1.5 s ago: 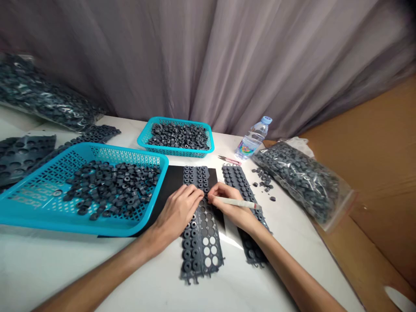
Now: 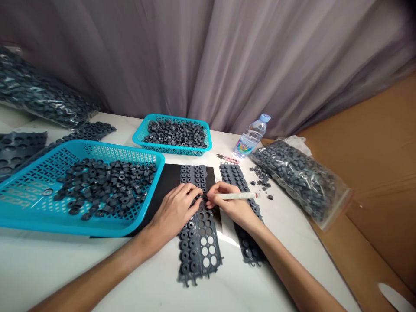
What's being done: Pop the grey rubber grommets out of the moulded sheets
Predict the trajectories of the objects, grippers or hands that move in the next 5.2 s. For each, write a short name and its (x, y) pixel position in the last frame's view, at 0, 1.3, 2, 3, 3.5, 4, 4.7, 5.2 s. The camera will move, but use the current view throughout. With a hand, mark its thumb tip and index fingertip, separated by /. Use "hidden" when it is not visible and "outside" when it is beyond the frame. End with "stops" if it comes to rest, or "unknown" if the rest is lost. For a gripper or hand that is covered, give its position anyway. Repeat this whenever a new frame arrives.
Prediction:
white craft knife: (234, 196) (232, 198) (238, 196) (233, 198) (233, 201) (247, 206) (250, 220) (252, 221)
grey rubber grommet: hidden hidden hidden (205, 197) (206, 196) (206, 194) (209, 203) (211, 203)
left hand: (199, 198)/(201, 196) (201, 199)/(202, 199) (200, 197)/(202, 197) (203, 200)/(205, 197) (194, 185)/(193, 189) (204, 195)/(204, 191) (209, 198)/(213, 200) (209, 201)/(213, 200)
right hand: (210, 195)/(211, 195) (208, 196)/(209, 197) (212, 195)/(212, 195) (211, 198)/(210, 197) (209, 199)/(208, 200) (217, 186)/(213, 190) (216, 205)/(215, 200) (218, 205)/(217, 201)

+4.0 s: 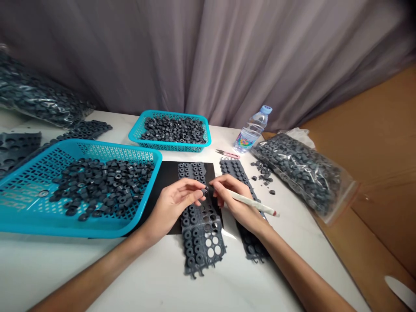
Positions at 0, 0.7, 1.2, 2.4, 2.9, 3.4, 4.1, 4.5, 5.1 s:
white craft knife: (248, 202) (251, 217) (253, 218) (278, 179) (288, 180) (281, 182) (239, 196) stops
grey moulded rubber sheet with holes: (199, 219) (199, 219) (199, 219) (199, 221) (194, 224) (194, 229) stops
grey rubber grommet: (205, 191) (208, 201) (210, 200) hidden hidden hidden hidden hidden hidden
left hand: (203, 192)/(203, 188) (207, 196)/(213, 197) (208, 198)/(212, 197) (204, 216)/(207, 209) (197, 221)/(192, 222) (200, 225)/(199, 201) (200, 196)/(204, 190) (201, 197)/(204, 193) (202, 197)/(207, 194)
right hand: (216, 183)/(213, 187) (215, 202)/(214, 197) (217, 202)/(216, 198) (266, 169)/(266, 171) (268, 176)/(267, 178) (261, 170)/(259, 172) (213, 194)/(212, 194) stops

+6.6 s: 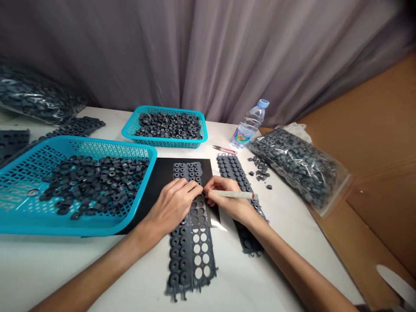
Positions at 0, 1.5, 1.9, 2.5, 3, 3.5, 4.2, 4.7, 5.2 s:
white craft knife: (231, 194) (237, 188) (235, 189) (238, 189) (244, 186) (244, 189) (235, 190) (261, 169) (242, 186)
grey rubber grommet: hidden (205, 190) (205, 190) (199, 184) (202, 194) (201, 194) hidden hidden hidden
left hand: (196, 192)/(201, 194) (201, 192)/(203, 189) (201, 192)/(204, 189) (196, 182)/(197, 181) (199, 191)/(205, 189) (198, 189)/(207, 188) (197, 182)/(202, 180) (196, 193)/(198, 190) (196, 193)/(200, 189)
right hand: (210, 193)/(207, 192) (212, 189)/(211, 188) (212, 190)/(210, 189) (212, 188)/(212, 187) (216, 179)/(217, 180) (213, 178)/(216, 183) (229, 173)/(226, 173) (262, 161)/(264, 160) (211, 181)/(213, 186)

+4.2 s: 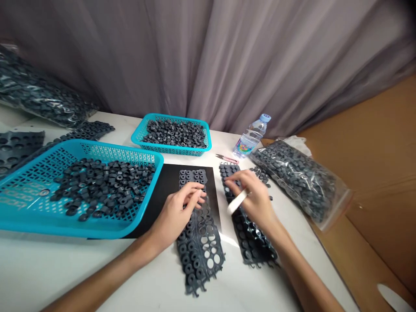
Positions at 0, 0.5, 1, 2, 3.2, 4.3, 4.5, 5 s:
white craft knife: (238, 200) (262, 180) (245, 197) (233, 198) (230, 202) (239, 201) stops
left hand: (202, 190)/(206, 189) (200, 201)/(202, 197) (199, 201)/(203, 197) (199, 200)/(202, 198) (200, 200)/(202, 203) (202, 193)/(207, 197) (202, 195)/(209, 198) (198, 192)/(206, 195)
right hand: (233, 183)/(229, 183) (264, 172)/(265, 171) (215, 190)/(216, 195) (212, 200)/(209, 199) (207, 197)/(207, 201) (212, 194)/(213, 195) stops

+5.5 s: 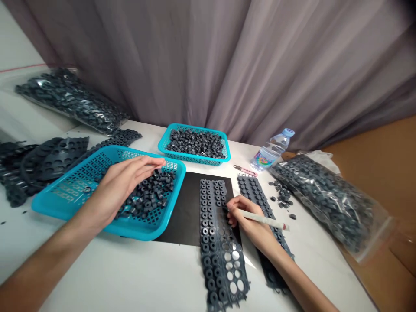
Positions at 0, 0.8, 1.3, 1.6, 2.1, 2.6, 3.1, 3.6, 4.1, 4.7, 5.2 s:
white craft knife: (259, 218) (268, 209) (263, 210) (261, 212) (256, 232) (235, 229) (269, 216) (259, 216) (256, 218) (251, 226) (250, 223)
left hand: (153, 157)/(164, 160) (229, 206)/(232, 201) (223, 211)/(229, 206) (224, 208)/(228, 206) (221, 207)/(225, 206) (219, 206)/(223, 204) (216, 206)/(221, 200) (216, 205)/(221, 201) stops
right hand: (230, 204)/(231, 209) (241, 204)/(240, 205) (236, 208)/(235, 207) (236, 209)/(233, 208) (242, 200)/(234, 205) (229, 212)/(229, 214) (258, 196)/(239, 204) (230, 207)/(230, 210) (229, 205)/(230, 206) (227, 213)/(227, 214) (227, 212)/(226, 213)

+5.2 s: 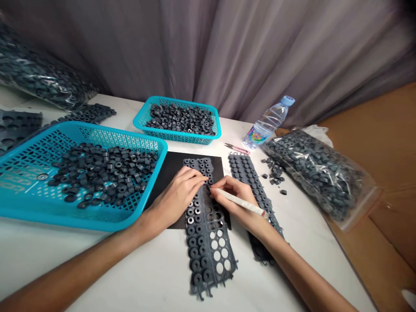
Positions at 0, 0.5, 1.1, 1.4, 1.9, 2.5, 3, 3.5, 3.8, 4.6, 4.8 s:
white craft knife: (239, 202) (239, 201) (238, 201) (237, 201) (244, 201) (250, 200) (249, 200) (248, 200) (248, 201) (248, 213) (274, 190)
grey rubber grommet: hidden hidden hidden hidden (206, 173) (213, 181) (218, 185) (218, 183) (218, 184) hidden hidden
left hand: (203, 183)/(212, 181) (204, 184)/(212, 180) (205, 185)/(211, 180) (205, 184)/(208, 184) (203, 173)/(205, 171) (210, 175)/(219, 175) (219, 178)/(226, 181) (216, 176)/(229, 183) (219, 177)/(229, 185) (218, 181)/(217, 186) (217, 188)/(216, 184)
right hand: (214, 192)/(214, 193) (214, 190)/(215, 194) (214, 191)/(216, 195) (214, 191)/(216, 195) (216, 188)/(219, 191) (223, 183)/(222, 186) (221, 185)/(223, 188) (219, 186)/(222, 189) (219, 188)/(222, 189) (220, 191)/(217, 190) (252, 169)/(251, 170)

